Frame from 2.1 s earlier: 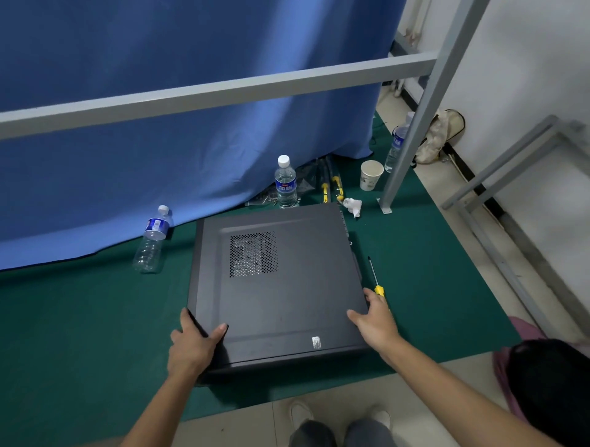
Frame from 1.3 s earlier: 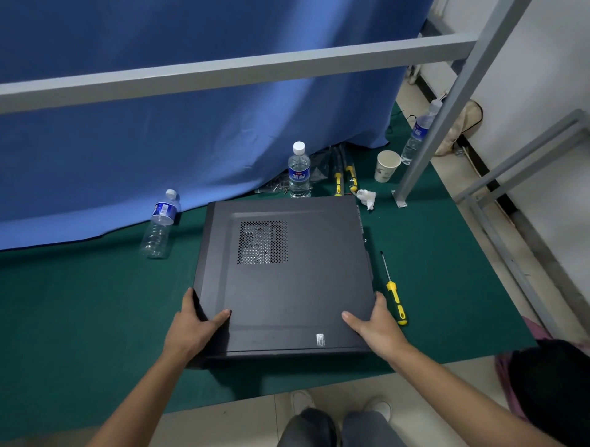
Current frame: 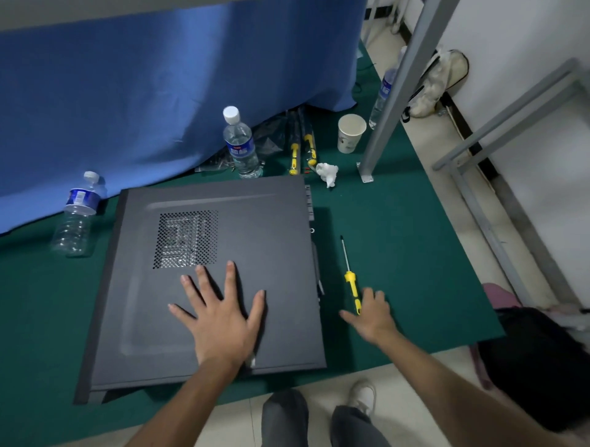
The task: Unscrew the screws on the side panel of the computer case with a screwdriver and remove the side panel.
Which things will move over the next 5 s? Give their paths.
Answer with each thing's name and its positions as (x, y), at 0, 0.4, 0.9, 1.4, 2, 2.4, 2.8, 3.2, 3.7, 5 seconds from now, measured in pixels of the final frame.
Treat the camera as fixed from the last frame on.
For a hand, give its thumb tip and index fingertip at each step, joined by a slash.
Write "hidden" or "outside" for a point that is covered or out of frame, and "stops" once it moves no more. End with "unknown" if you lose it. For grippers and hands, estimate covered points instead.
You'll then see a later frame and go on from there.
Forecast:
yellow and green screwdriver: (351, 279) (377, 279) (383, 301) (385, 301) (384, 293) (386, 291) (385, 291) (385, 291) (383, 292) (383, 296)
left hand: (258, 291)/(226, 263) (287, 291)/(247, 271) (294, 292)/(245, 271) stops
right hand: (344, 313)/(361, 300) (398, 307)/(388, 290) (406, 293)/(408, 304) (406, 289)/(411, 303) (403, 281)/(402, 288) (407, 293)/(407, 281) (412, 289)/(414, 269) (410, 289)/(412, 272) (408, 280)/(406, 286) (408, 277)/(410, 287)

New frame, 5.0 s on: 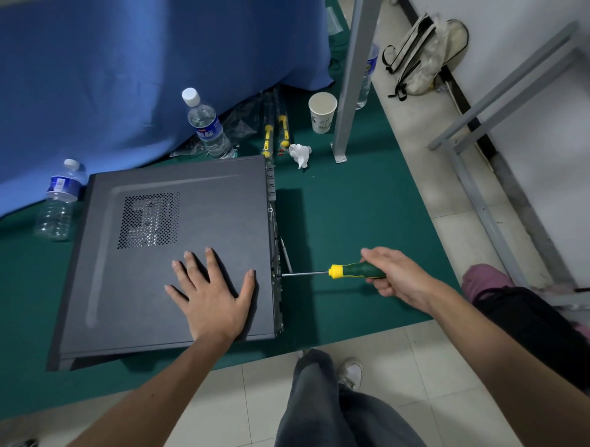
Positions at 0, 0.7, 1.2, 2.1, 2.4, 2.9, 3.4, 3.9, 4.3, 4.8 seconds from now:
yellow and green screwdriver: (336, 272) (337, 271) (336, 266) (357, 255) (342, 230) (308, 226) (302, 207) (312, 209) (322, 184) (318, 176)
small silver screw: (280, 276) (281, 276) (279, 276) (285, 260) (297, 250) (297, 244) (294, 229) (291, 217) stops
left hand: (247, 269)/(205, 252) (276, 284)/(271, 265) (278, 276)/(276, 262) (283, 259)/(286, 259) (298, 248)/(301, 256) (292, 233)/(295, 249) (235, 186)/(213, 169) (239, 187)/(216, 168) (248, 174)/(222, 167) (251, 174)/(223, 161)
right hand: (360, 253)/(363, 263) (357, 251)/(358, 262) (359, 256)/(358, 251) (377, 271)/(369, 259) (323, 259)/(328, 252) (301, 237)/(307, 246) (299, 220)/(303, 226) (309, 227)/(311, 228) (332, 200)/(331, 186) (329, 176)/(325, 175)

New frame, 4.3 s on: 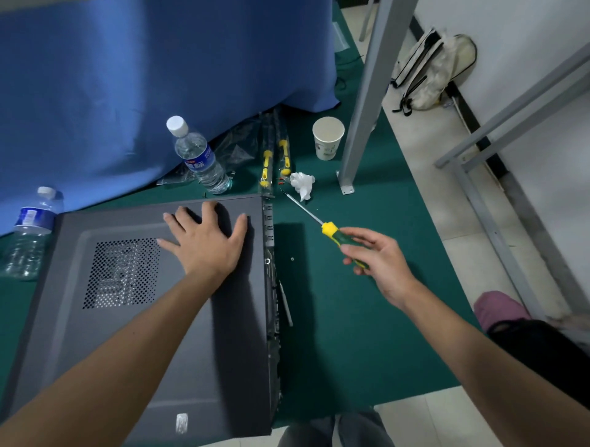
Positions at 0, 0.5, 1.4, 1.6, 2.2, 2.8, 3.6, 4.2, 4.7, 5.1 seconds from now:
yellow and green screwdriver: (329, 229) (324, 221) (324, 218) (325, 211) (324, 207) (323, 200) (325, 201) (324, 203) (325, 201) (325, 206)
right hand: (341, 249)/(339, 233) (337, 222)/(333, 219) (339, 219)/(335, 214) (337, 213)/(334, 206) (343, 185)/(348, 204) (347, 193)/(350, 189) (348, 195)/(346, 186) (350, 196)/(346, 190) (347, 193)/(345, 184) (345, 191)/(346, 200)

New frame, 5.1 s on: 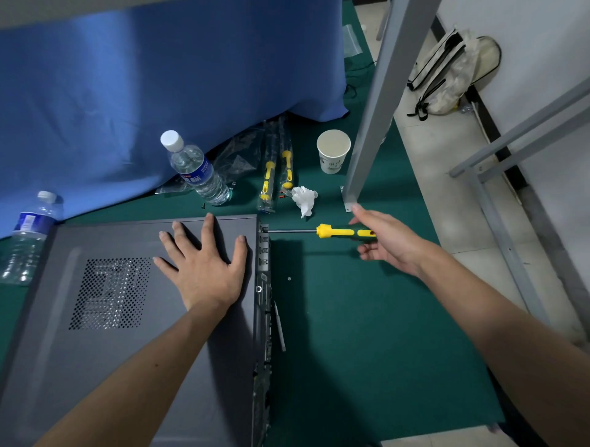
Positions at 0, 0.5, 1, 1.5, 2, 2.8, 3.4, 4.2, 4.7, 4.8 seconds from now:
yellow and green screwdriver: (324, 231) (324, 230) (325, 229) (325, 229) (341, 265) (321, 295) (312, 285) (306, 318) (292, 355) (278, 369)
small silver screw: (265, 230) (265, 230) (265, 230) (267, 229) (265, 237) (293, 301) (292, 294) (292, 286) stops
left hand: (239, 238)/(207, 217) (239, 239)/(207, 217) (256, 243)/(250, 218) (263, 229)/(264, 228) (257, 231)/(260, 231) (291, 313)/(290, 299) (250, 289)/(248, 260) (248, 290)/(248, 262) (243, 347)/(234, 291) (237, 373)/(221, 303)
right hand: (346, 217)/(347, 226) (350, 222)/(351, 218) (350, 222)/(352, 208) (353, 223)/(351, 213) (371, 271)/(362, 268) (296, 306)/(295, 307) (304, 294)/(308, 303) (305, 340)/(305, 330) (295, 365)/(305, 349) (294, 358)/(302, 346)

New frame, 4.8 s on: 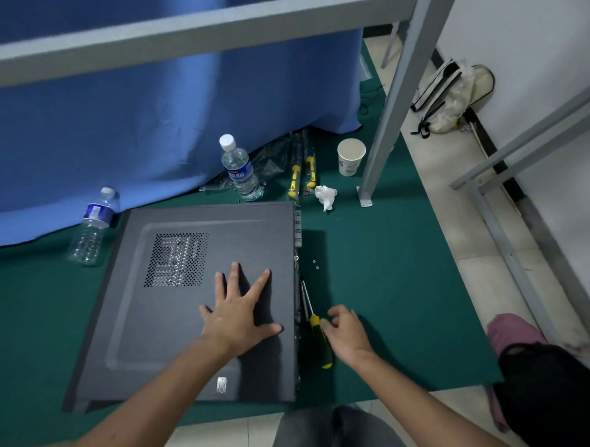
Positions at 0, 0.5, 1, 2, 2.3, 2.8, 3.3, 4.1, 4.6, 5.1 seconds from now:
left hand: (279, 323)/(267, 268) (268, 318)/(257, 271) (154, 271)/(112, 264) (150, 270)/(118, 260) (154, 251)/(128, 248) (153, 255)/(125, 240) (155, 266)/(111, 265) (151, 279)/(107, 273) (148, 281)/(106, 278) (148, 246)/(122, 246)
right hand: (322, 321)/(327, 314) (281, 275)/(294, 285) (269, 264)/(292, 270) (272, 264)/(288, 280) (273, 249)/(294, 265) (274, 251)/(298, 269) (271, 267)/(286, 284) (270, 275)/(286, 295) (269, 278)/(278, 288) (269, 259)/(288, 280)

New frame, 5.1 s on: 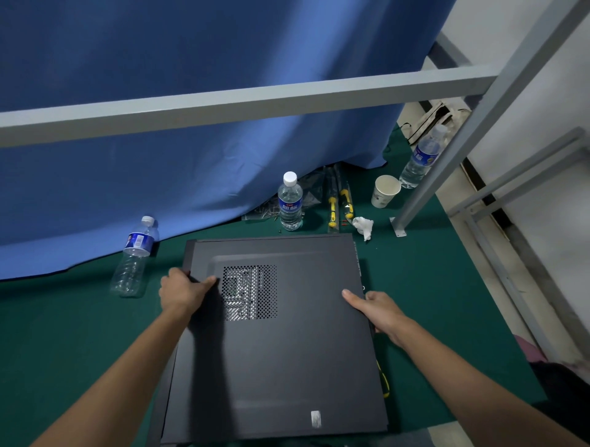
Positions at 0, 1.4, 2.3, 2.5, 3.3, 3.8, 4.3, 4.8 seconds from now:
dark gray vented side panel: (275, 330) (308, 344) (339, 334) (360, 325) outside outside (574, 392) (516, 366)
left hand: (214, 278)/(185, 277) (244, 292)/(223, 293) (256, 267)/(266, 276) (279, 245)/(296, 258) (461, 202)/(447, 229) (583, 301)/(570, 299) (526, 290)/(533, 300) (466, 277)/(471, 287)
right hand: (343, 290)/(356, 309) (377, 297)/(380, 314) (418, 298)/(421, 293) (452, 290)/(455, 284) outside outside (561, 358)/(563, 369) (484, 326)/(487, 334)

